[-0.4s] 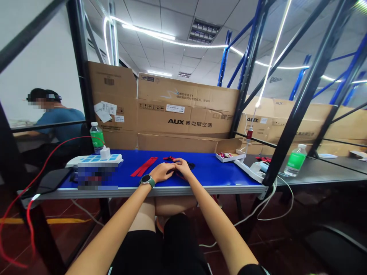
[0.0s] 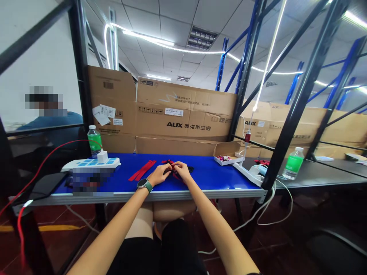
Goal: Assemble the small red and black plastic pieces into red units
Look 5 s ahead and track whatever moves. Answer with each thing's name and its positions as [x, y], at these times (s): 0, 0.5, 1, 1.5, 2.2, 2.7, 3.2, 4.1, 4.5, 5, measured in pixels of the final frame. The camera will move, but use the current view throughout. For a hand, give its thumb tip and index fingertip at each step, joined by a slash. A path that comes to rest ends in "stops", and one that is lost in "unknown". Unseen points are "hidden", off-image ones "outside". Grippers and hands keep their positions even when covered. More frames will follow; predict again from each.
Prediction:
small black plastic buckle: hidden hidden hidden hidden hidden hidden hidden [179, 162] [175, 166] [175, 170]
left hand: [170, 173]/[172, 172] [170, 172]/[172, 171] [170, 172]/[172, 171] [169, 170]/[170, 171] [163, 167]/[165, 167] [166, 169]/[168, 170] [163, 166]/[166, 167] [170, 173]/[170, 174] [164, 170]/[161, 174] [171, 176]/[168, 177]
right hand: [175, 167]/[172, 167] [174, 169]/[173, 169] [173, 169]/[173, 172] [173, 169]/[171, 171] [168, 171]/[169, 168] [169, 169]/[169, 169] [168, 169]/[169, 169] [184, 159]/[178, 160] [179, 167]/[174, 165] [177, 170]/[174, 169]

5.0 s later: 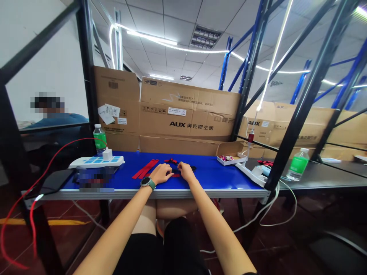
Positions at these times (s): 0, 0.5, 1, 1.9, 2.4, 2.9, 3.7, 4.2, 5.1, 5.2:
red webbing strap: [175, 175] [174, 174] [170, 173] [169, 170] [169, 170] [171, 168] [172, 171] [174, 170] [171, 165] [171, 165]
small black plastic buckle: [177, 168] [176, 169] [178, 170] [178, 161] [181, 160] [173, 166] [173, 168] hidden hidden hidden
left hand: [173, 174]/[171, 175] [171, 172]/[171, 174] [174, 175]/[173, 174] [171, 171]/[172, 170] [171, 172]/[172, 171] [170, 168]/[171, 168] [172, 171]/[173, 169] [172, 174]/[172, 166] [167, 168]/[169, 166] [167, 166]/[168, 166]
right hand: [180, 168]/[177, 167] [176, 170]/[175, 170] [178, 169]/[180, 168] [178, 161]/[179, 161] [179, 161]/[180, 163] [174, 166]/[176, 170] [172, 170]/[173, 171] [182, 165]/[183, 163] [175, 166]/[172, 165] [175, 167]/[172, 166]

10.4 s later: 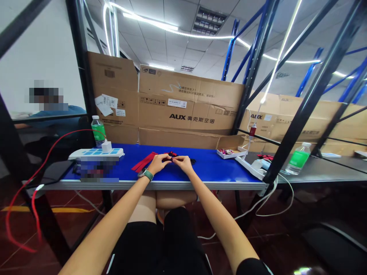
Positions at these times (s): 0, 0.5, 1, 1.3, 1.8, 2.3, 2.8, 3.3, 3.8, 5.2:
red webbing strap: [145, 163] [145, 163] [145, 163] [145, 163] [145, 163] [145, 163] [145, 163] [142, 168] [142, 172] [176, 168]
left hand: [171, 161]/[172, 160] [172, 163]/[173, 160] [170, 158]/[172, 159] [171, 161]/[172, 161] [168, 160]/[171, 161] [167, 160]/[168, 159] [158, 161]/[160, 161] [158, 160]/[156, 160] [159, 160]/[157, 161] [164, 164]/[170, 167]
right hand: [173, 160]/[173, 159] [172, 161]/[173, 157] [175, 158]/[176, 155] [174, 157]/[176, 156] [174, 157]/[176, 157] [174, 158]/[176, 156] [173, 165]/[172, 163] [170, 164]/[171, 160] [169, 162]/[173, 159] [200, 156]/[199, 156]

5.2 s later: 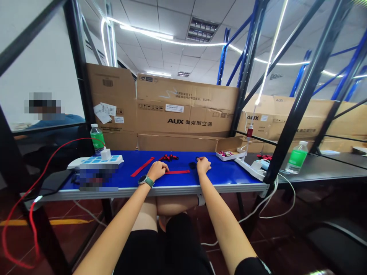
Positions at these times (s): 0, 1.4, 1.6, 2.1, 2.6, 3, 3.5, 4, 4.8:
red webbing strap: [175, 173] [177, 172] [178, 172] [180, 172] [183, 170] [182, 168] [181, 169] [172, 165] [166, 173]
small black plastic buckle: [198, 160] [183, 162] [175, 159] [160, 161] [159, 161] [166, 161] stops
left hand: [164, 170]/[170, 172] [172, 172]/[176, 171] [173, 169]/[173, 162] [161, 158]/[162, 161] [159, 162]/[161, 159] [167, 164]/[167, 163] [168, 165]/[170, 164] [169, 166]/[171, 166] [166, 162]/[168, 162]
right hand: [199, 159]/[199, 160] [183, 162]/[181, 162] [176, 158]/[175, 159] [166, 170]/[165, 169] [172, 162]/[169, 162] [170, 163]/[170, 164] [171, 162]/[168, 163] [173, 161]/[174, 158] [171, 164]/[168, 164]

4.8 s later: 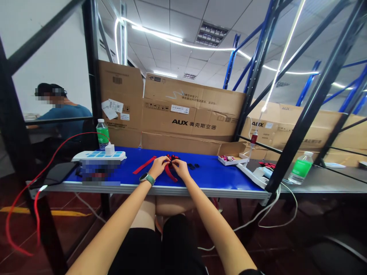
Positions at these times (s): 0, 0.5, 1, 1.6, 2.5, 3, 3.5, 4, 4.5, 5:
red webbing strap: [169, 173] [171, 171] [170, 171] [167, 173] [168, 167] [172, 172] [165, 172] [162, 174] [157, 172] [159, 170]
small black plastic buckle: hidden hidden hidden hidden [197, 166] [194, 166] [191, 159] [180, 160] [179, 162] [175, 165]
left hand: [169, 162]/[171, 162] [169, 162]/[172, 161] [170, 163]/[172, 163] [167, 161]/[169, 161] [164, 163]/[168, 161] [167, 165]/[169, 166] [177, 174]/[178, 171] [177, 174]/[176, 172] [173, 170]/[175, 170] [173, 167]/[174, 166]
right hand: [173, 164]/[171, 164] [174, 163]/[174, 162] [174, 163]/[176, 161] [171, 163]/[173, 160] [169, 169]/[169, 166] [197, 166]/[195, 163] [191, 160]/[190, 158] [181, 161]/[182, 159] [179, 161]/[181, 161] [174, 168]/[177, 167]

